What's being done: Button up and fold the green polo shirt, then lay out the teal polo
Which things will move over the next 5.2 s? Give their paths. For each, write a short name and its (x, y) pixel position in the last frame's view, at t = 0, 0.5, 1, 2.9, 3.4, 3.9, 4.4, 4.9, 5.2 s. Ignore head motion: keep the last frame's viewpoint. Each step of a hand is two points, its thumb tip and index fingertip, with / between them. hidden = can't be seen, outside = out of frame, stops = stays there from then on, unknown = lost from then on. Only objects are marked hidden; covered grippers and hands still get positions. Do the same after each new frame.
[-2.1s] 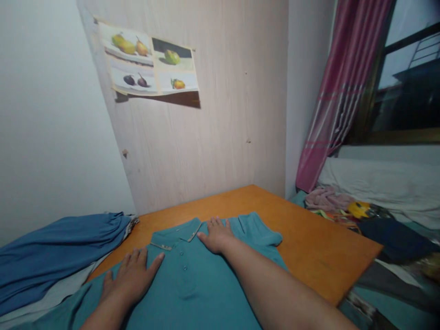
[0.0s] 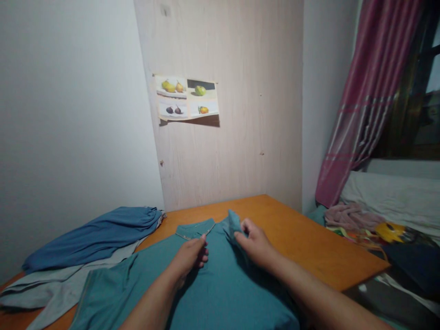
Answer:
teal-green polo shirt: (217, 289) (205, 285) (151, 293) outside (186, 320) (194, 291) (197, 248) (210, 262) (211, 267)
left hand: (208, 235)/(207, 249) (206, 247)/(207, 243) (114, 228)/(114, 226) outside/(7, 203) (81, 193)/(78, 199) (108, 189)/(103, 190) (159, 202)/(152, 194) (180, 242)/(175, 237) (178, 246)/(173, 240)
right hand: (237, 235)/(242, 236) (233, 237)/(237, 242) (210, 244)/(207, 236) (232, 197)/(230, 182) (262, 174)/(262, 172) (264, 172)/(264, 174) (236, 190)/(234, 184) (247, 207)/(246, 208) (260, 211)/(261, 214)

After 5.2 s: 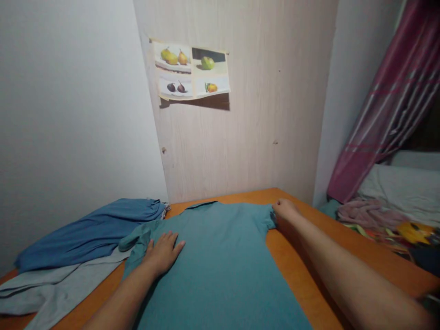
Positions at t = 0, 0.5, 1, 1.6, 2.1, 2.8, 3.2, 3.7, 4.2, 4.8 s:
teal-green polo shirt: (220, 266) (220, 279) (213, 293) (209, 297) outside (189, 323) outside outside (221, 299) (222, 305)
left hand: (183, 243)/(178, 235) (191, 259)/(187, 250) (160, 282)/(161, 279) outside outside outside outside (184, 329)/(174, 310) outside/(161, 308) (168, 328)/(157, 321)
right hand: (273, 207)/(275, 211) (268, 255)/(276, 252) (268, 260)/(276, 266) outside outside outside/(257, 312) (373, 304)/(341, 279) (428, 327)/(380, 298) unknown

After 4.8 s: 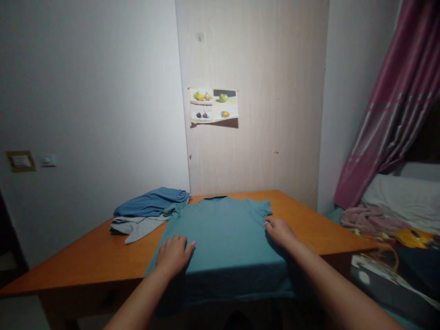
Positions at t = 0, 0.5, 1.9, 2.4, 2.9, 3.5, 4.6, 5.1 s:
teal-green polo shirt: (223, 246) (225, 242) (230, 228) (223, 225) (220, 228) (222, 221) (222, 218) (236, 224)
left hand: (194, 243)/(187, 246) (204, 239)/(193, 231) (216, 209)/(209, 206) (189, 200)/(189, 202) (178, 205)/(177, 206) (177, 201)/(179, 202) (174, 199)/(184, 201) (187, 201)/(190, 207)
right hand: (266, 223)/(264, 221) (265, 224)/(269, 219) (246, 207)/(250, 203) (247, 208)/(251, 204) (231, 202)/(232, 201) (180, 211)/(185, 207) unknown

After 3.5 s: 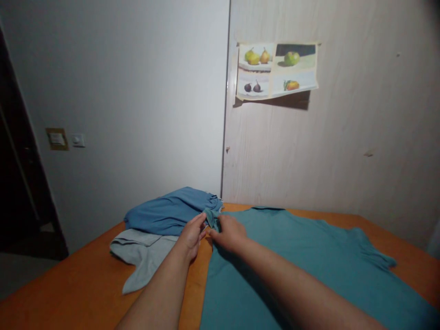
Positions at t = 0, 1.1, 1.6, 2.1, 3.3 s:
teal-green polo shirt: (285, 270) (291, 271) (313, 283) (305, 282) (318, 312)
left hand: (208, 214)/(209, 214) (204, 210)/(217, 214) (223, 217)/(226, 226) (248, 246)/(246, 252) (255, 263)/(251, 271)

